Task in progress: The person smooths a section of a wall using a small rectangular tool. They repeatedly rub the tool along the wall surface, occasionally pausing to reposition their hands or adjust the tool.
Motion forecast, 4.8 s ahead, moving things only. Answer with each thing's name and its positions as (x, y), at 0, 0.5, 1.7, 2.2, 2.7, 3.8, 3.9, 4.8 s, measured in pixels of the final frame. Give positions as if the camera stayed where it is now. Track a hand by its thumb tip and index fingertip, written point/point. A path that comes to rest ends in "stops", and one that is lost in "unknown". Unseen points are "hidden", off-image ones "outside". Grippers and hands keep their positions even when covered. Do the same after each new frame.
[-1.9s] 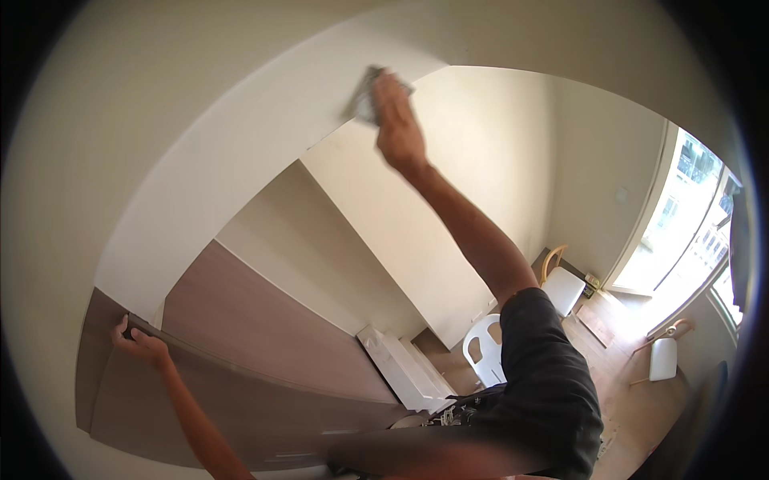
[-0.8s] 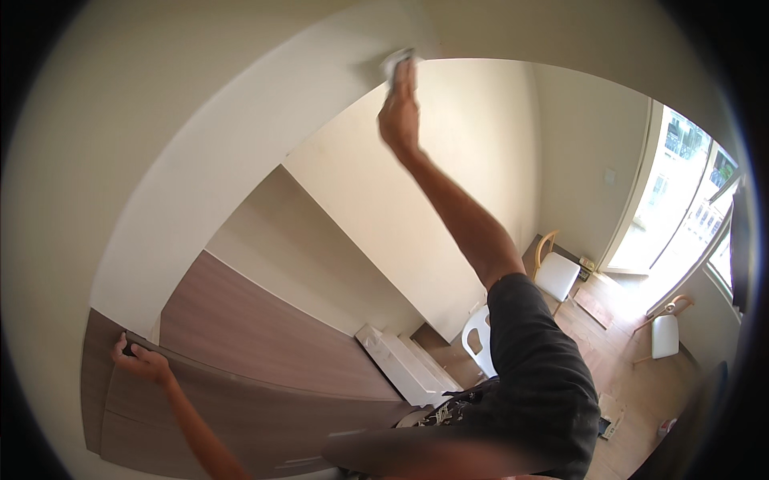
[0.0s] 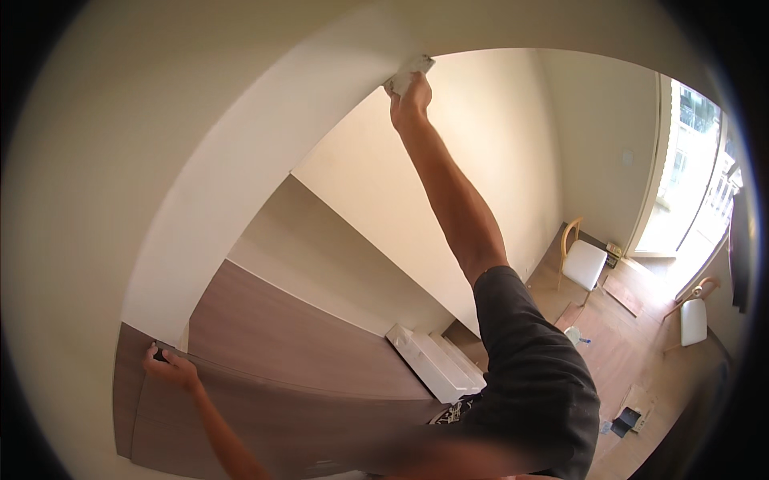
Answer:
gray rectangular sanding pad: (410, 73) (414, 68) (416, 63) (420, 65) (401, 79) (318, 153) (349, 119) (232, 248)
right hand: (407, 73)/(401, 64) (395, 72)/(397, 56) (402, 71)/(397, 50) (401, 71)/(398, 54) (389, 77)/(387, 64) (293, 167)/(309, 140) (323, 129)/(321, 116) (225, 255)/(226, 247)

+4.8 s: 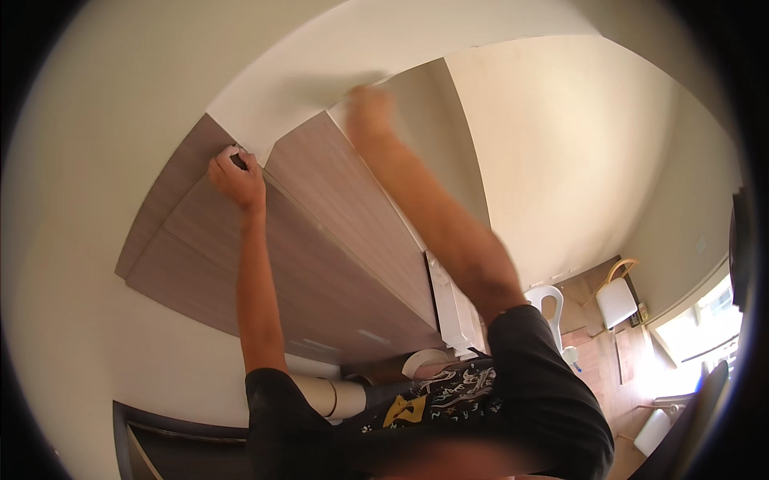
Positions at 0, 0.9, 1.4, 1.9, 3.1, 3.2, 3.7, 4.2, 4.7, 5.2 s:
gray rectangular sanding pad: (367, 86) (499, 228) (463, 228) (467, 52) (375, 87) (434, 61) (309, 117) (516, 104) (356, 105) (298, 137)
left hand: (242, 153)/(233, 148) (473, 228)/(472, 221) (435, 209)/(437, 208) (250, 146)/(224, 141) (244, 155)/(229, 150) (244, 155)/(229, 151) (244, 154)/(227, 152) (247, 153)/(231, 149) (246, 162)/(236, 146) (245, 171)/(236, 148)
right hand: (358, 88)/(359, 83) (503, 229)/(505, 220) (464, 221)/(456, 212) (479, 63)/(444, 63) (408, 82)/(368, 101) (443, 66)/(405, 79) (340, 112)/(299, 131) (511, 111)/(509, 85) (357, 99)/(363, 89) (286, 139)/(289, 132)

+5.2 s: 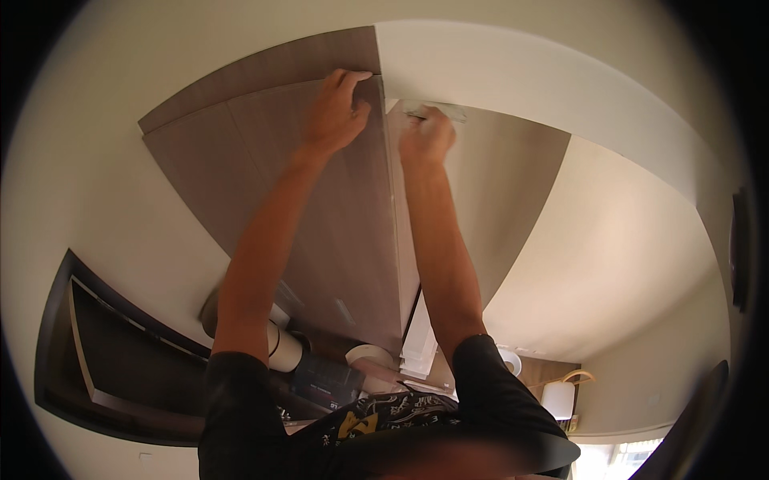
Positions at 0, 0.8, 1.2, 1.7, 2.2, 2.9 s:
gray rectangular sanding pad: (434, 110) (429, 109) (419, 109) (595, 148) (621, 155) (668, 189)
left hand: (359, 104)/(365, 78) (374, 104)/(377, 76) (365, 106)/(368, 78) (383, 102)/(375, 75) (385, 94)/(374, 70) (377, 95)/(365, 72)
right hand: (421, 105)/(428, 101) (433, 102)/(433, 96) (403, 109)/(403, 106) (566, 120)/(567, 121) (620, 142)/(616, 140) (678, 184)/(675, 176)

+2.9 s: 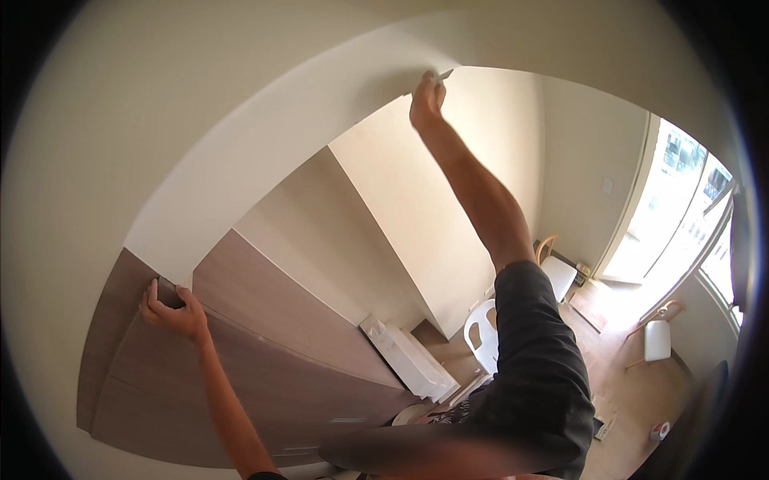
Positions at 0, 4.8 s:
gray rectangular sanding pad: (433, 80) (539, 376)
right hand: (435, 67)/(429, 64) (538, 378)/(541, 378)

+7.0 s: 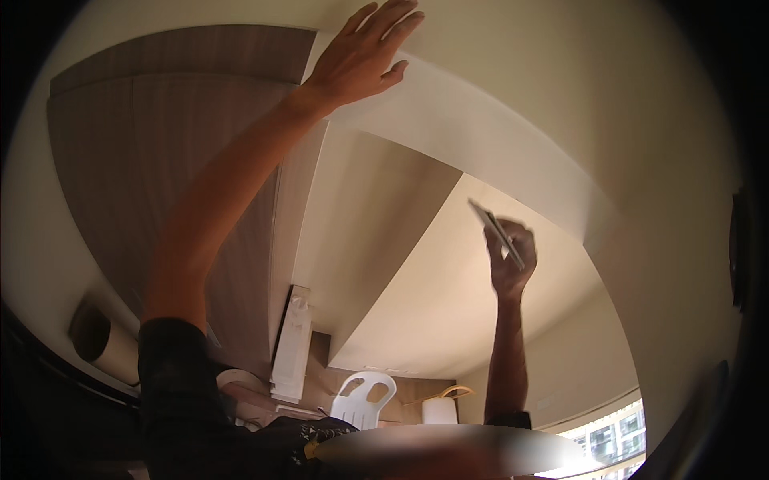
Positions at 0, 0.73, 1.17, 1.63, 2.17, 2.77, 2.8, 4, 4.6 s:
gray rectangular sanding pad: (496, 234) (522, 126) (513, 126) (513, 129) (504, 122) (420, 79) (418, 76) (420, 72) (317, 31)
left hand: (406, 68)/(417, 11) (305, 123)/(308, 88) (302, 123)/(303, 98) (300, 123)/(301, 94) (301, 121)/(300, 95) (297, 124)/(297, 98) (295, 123)/(295, 98) (308, 120)/(303, 103) (311, 123)/(306, 101)
right hand: (490, 233)/(499, 229) (515, 127)/(515, 112) (507, 117)/(504, 103) (503, 115)/(500, 101) (496, 110)/(491, 94) (452, 82)/(439, 69) (439, 73)/(425, 61) (426, 67)/(419, 59) (345, 30)/(333, 21)

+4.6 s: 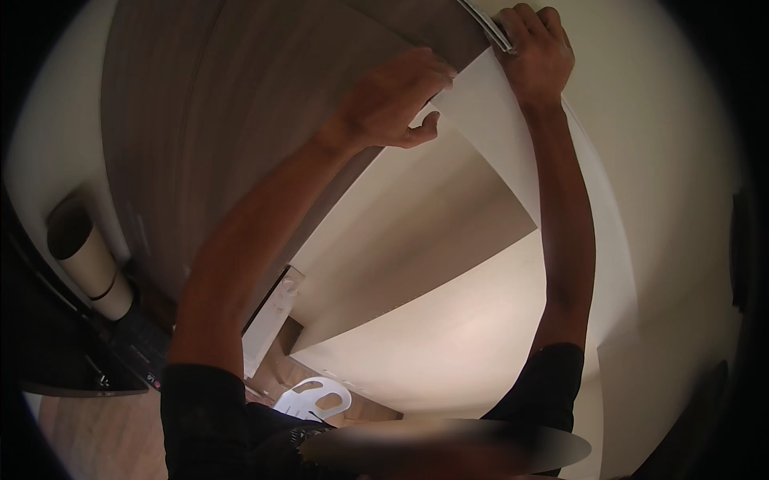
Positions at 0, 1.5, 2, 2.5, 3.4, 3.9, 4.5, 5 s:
gray rectangular sanding pad: (483, 22) (600, 105) (528, 29) (595, 119) (384, 404) (409, 378) (503, 309) (566, 224)
left hand: (433, 109)/(448, 83) (424, 103)/(445, 76) (428, 105)/(446, 80) (418, 99)/(439, 75) (597, 160)/(646, 153) (627, 209)/(666, 215) (486, 352)/(531, 303) (564, 208)/(578, 215)
right hand: (509, 38)/(508, 22) (579, 109)/(592, 117) (515, 53)/(548, 53) (578, 128)/(599, 138) (377, 406)/(376, 408) (397, 389)/(397, 386) (486, 306)/(505, 297) (522, 274)/(527, 276)

